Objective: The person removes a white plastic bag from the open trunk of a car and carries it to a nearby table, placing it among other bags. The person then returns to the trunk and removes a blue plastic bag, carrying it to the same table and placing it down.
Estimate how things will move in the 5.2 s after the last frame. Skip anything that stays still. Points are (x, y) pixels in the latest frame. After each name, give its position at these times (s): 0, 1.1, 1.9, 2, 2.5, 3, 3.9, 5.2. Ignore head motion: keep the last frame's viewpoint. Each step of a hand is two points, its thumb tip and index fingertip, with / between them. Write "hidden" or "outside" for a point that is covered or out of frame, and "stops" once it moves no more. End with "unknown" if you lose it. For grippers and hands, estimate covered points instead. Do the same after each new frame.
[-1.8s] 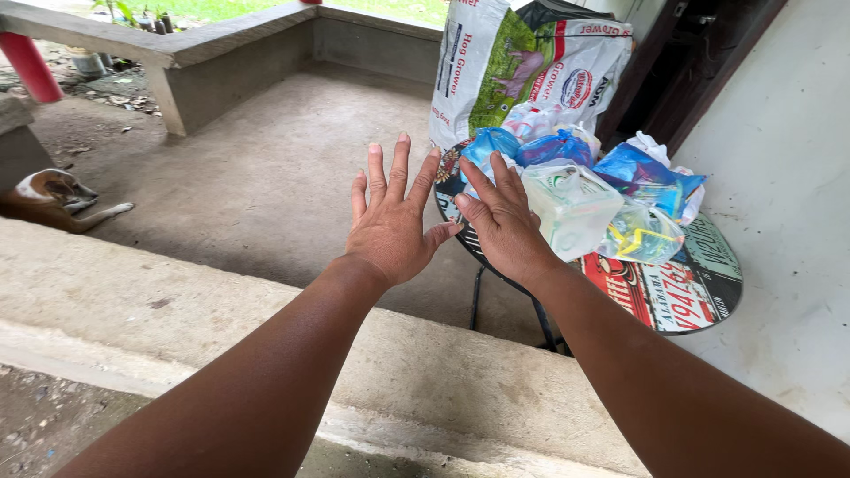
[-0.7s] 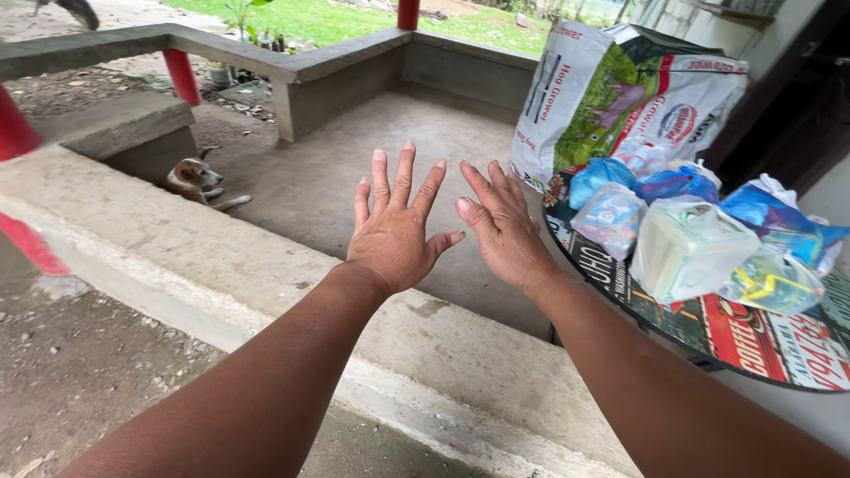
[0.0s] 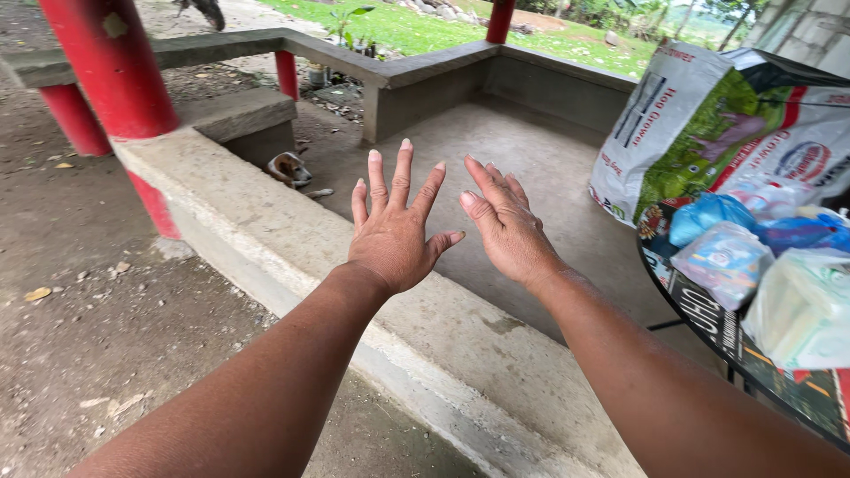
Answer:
left hand: (458, 237)/(441, 165) (312, 152)/(284, 100) (214, 111)/(173, 67) (201, 104)/(157, 63) (120, 65)/(68, 19) (38, 44)/outside outside outside
right hand: (466, 197)/(470, 162) (305, 113)/(300, 86) (200, 82)/(185, 58) (187, 76)/(170, 54) (106, 34)/(87, 12) (22, 6)/outside outside outside

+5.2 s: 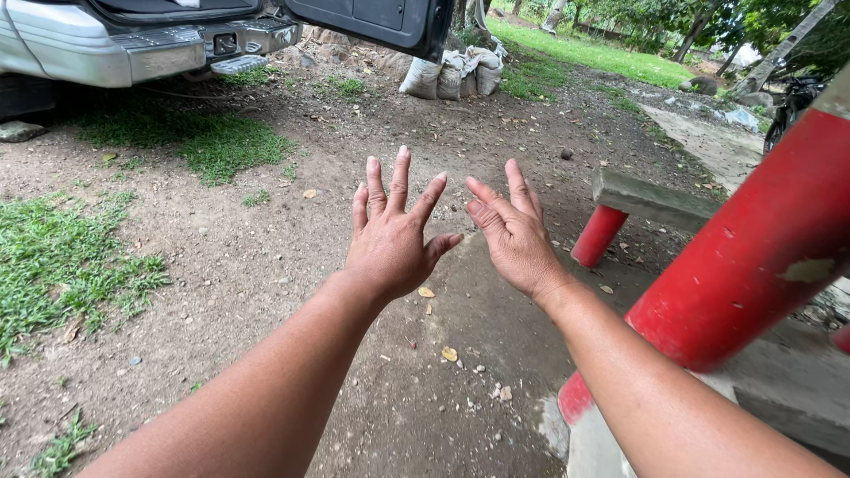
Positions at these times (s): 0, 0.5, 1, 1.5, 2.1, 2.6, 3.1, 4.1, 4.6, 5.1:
left hand: (458, 238)/(443, 177) (428, 211)/(419, 150) (372, 180)/(357, 124) (337, 153)/(320, 102) (337, 107)/(319, 62) (338, 95)/(321, 54) (327, 63)/(312, 24) (302, 49)/(289, 16) (303, 32)/(291, 2) (304, 23)/outside
right hand: (472, 208)/(468, 185) (443, 179)/(445, 160) (384, 156)/(388, 137) (349, 129)/(352, 111) (344, 84)/(346, 69) (345, 78)/(344, 68) (333, 46)/(335, 38) (308, 42)/(312, 33) (309, 28)/(311, 18) (309, 17)/(310, 9)

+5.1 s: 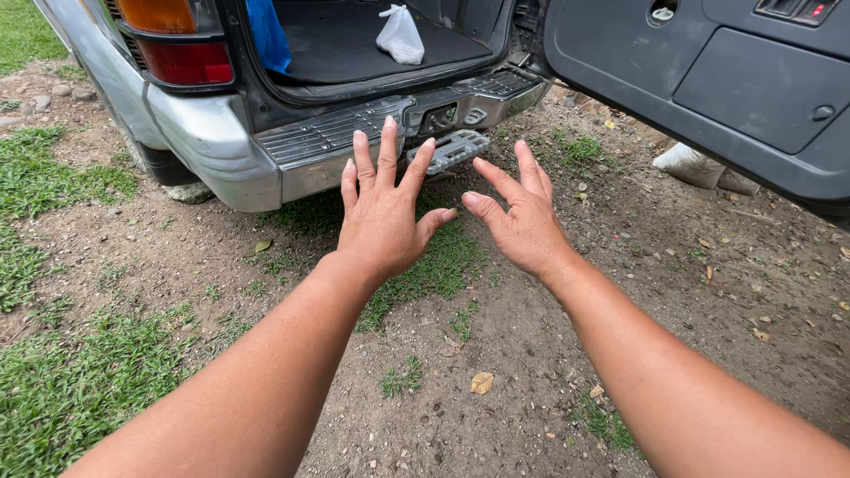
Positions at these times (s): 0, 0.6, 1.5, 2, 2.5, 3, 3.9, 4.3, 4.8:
knotted blue plastic bag: (268, 36) (268, 36) (268, 36) (268, 36) (268, 36) (268, 36) (268, 36) (268, 36) (257, 64)
left hand: (449, 217)/(430, 142) (432, 169)/(418, 108) (381, 72)/(365, 24) (361, 51)/(344, 3) (340, 41)/outside (329, 20)/outside (305, 1)/outside (293, 1)/outside outside
right hand: (467, 201)/(477, 165) (448, 161)/(459, 130) (387, 65)/(396, 39) (365, 41)/(372, 16) (347, 30)/(350, 8) (329, 8)/outside outside outside outside

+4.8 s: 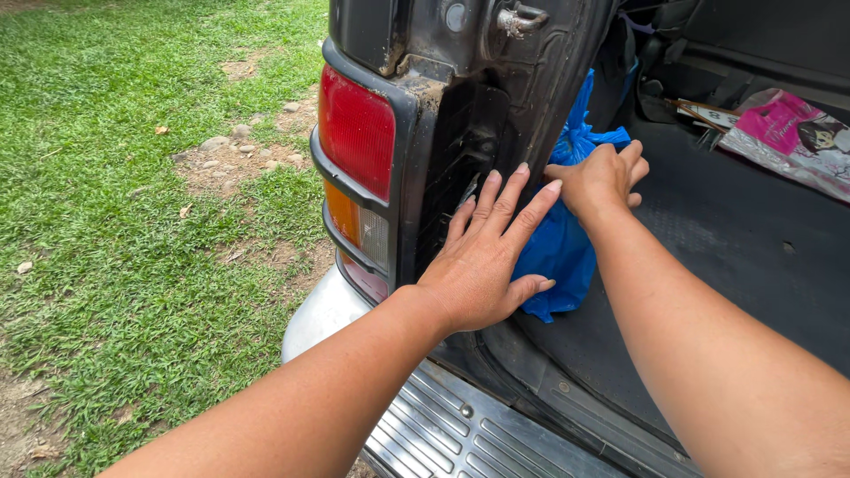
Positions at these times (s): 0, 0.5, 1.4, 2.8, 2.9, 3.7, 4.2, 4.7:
knotted blue plastic bag: (563, 242) (556, 241) (597, 299) outside outside outside outside (111, 446)
left hand: (546, 287)/(555, 186) (528, 282)/(534, 185) (547, 323)/(567, 229) (480, 459)/(556, 292) (465, 467)/(524, 282) (284, 439)/(305, 293) (206, 410)/(219, 260) (153, 340)/(147, 265)
right hand: (542, 172)/(591, 165) (551, 168)/(586, 171) (613, 218)/(642, 215) (510, 384)/(541, 359) (485, 386)/(520, 356) (261, 400)/(297, 357) (173, 377)/(206, 320) (117, 346)/(165, 251)

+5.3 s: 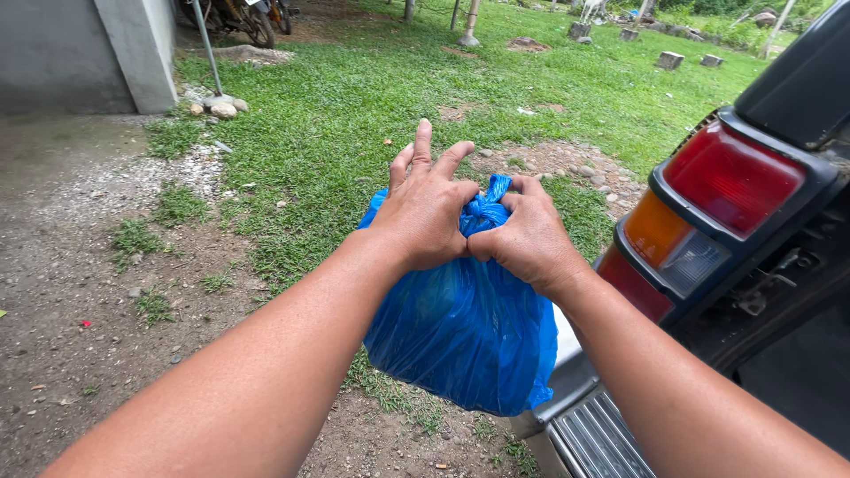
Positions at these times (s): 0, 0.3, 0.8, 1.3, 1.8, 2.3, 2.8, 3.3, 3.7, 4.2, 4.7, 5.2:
knotted blue plastic bag: (461, 308) (422, 289) (341, 268) (248, 253) (188, 237) (160, 209) (118, 176) (24, 164) outside outside outside outside
left hand: (471, 249)/(472, 204) (428, 228)/(436, 180) (341, 207)/(349, 169) (246, 192)/(246, 156) (175, 178)/(168, 141) (138, 152)/(127, 121) (89, 122)/(70, 88) outside outside outside outside outside
right hand: (478, 250)/(482, 228) (437, 229)/(440, 209) (350, 212)/(358, 194) (252, 195)/(262, 178) (179, 176)/(185, 158) (140, 150)/(140, 129) (89, 120)/(89, 105) outside outside outside outside outside

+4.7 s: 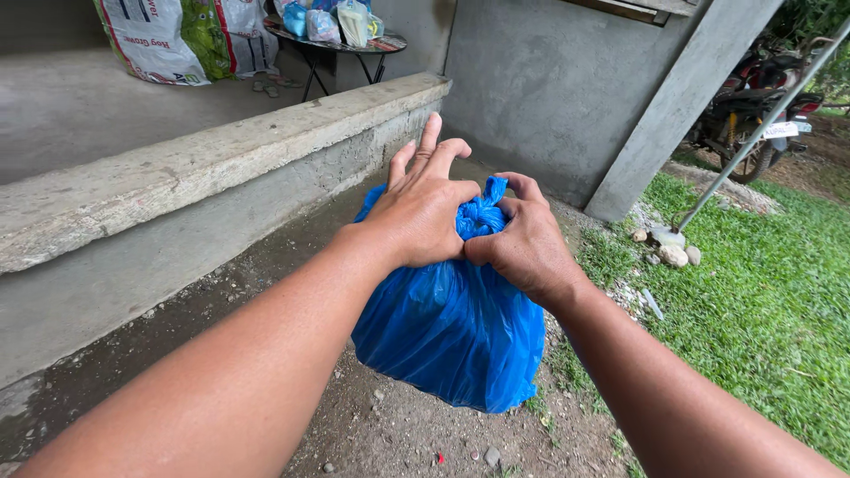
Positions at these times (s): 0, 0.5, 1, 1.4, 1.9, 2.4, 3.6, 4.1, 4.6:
knotted blue plastic bag: (449, 308) (430, 227) (413, 190) (408, 174) (415, 157) (430, 136) (428, 118) (422, 110) (421, 110)
left hand: (464, 243)/(475, 211) (438, 178)/(445, 151) (423, 149)/(431, 127) (418, 136)/(428, 112) (423, 118)/(433, 100) (437, 100)/(447, 81) (432, 91)/(437, 77) (427, 87)/(430, 77) (426, 87)/(427, 79)
right hand: (474, 251)/(477, 229) (446, 179)/(447, 168) (425, 148)/(430, 135) (422, 133)/(426, 124) (429, 118)/(432, 111) (444, 101)/(444, 95) (438, 89)/(439, 83) (432, 85)/(434, 79) (431, 86)/(432, 80)

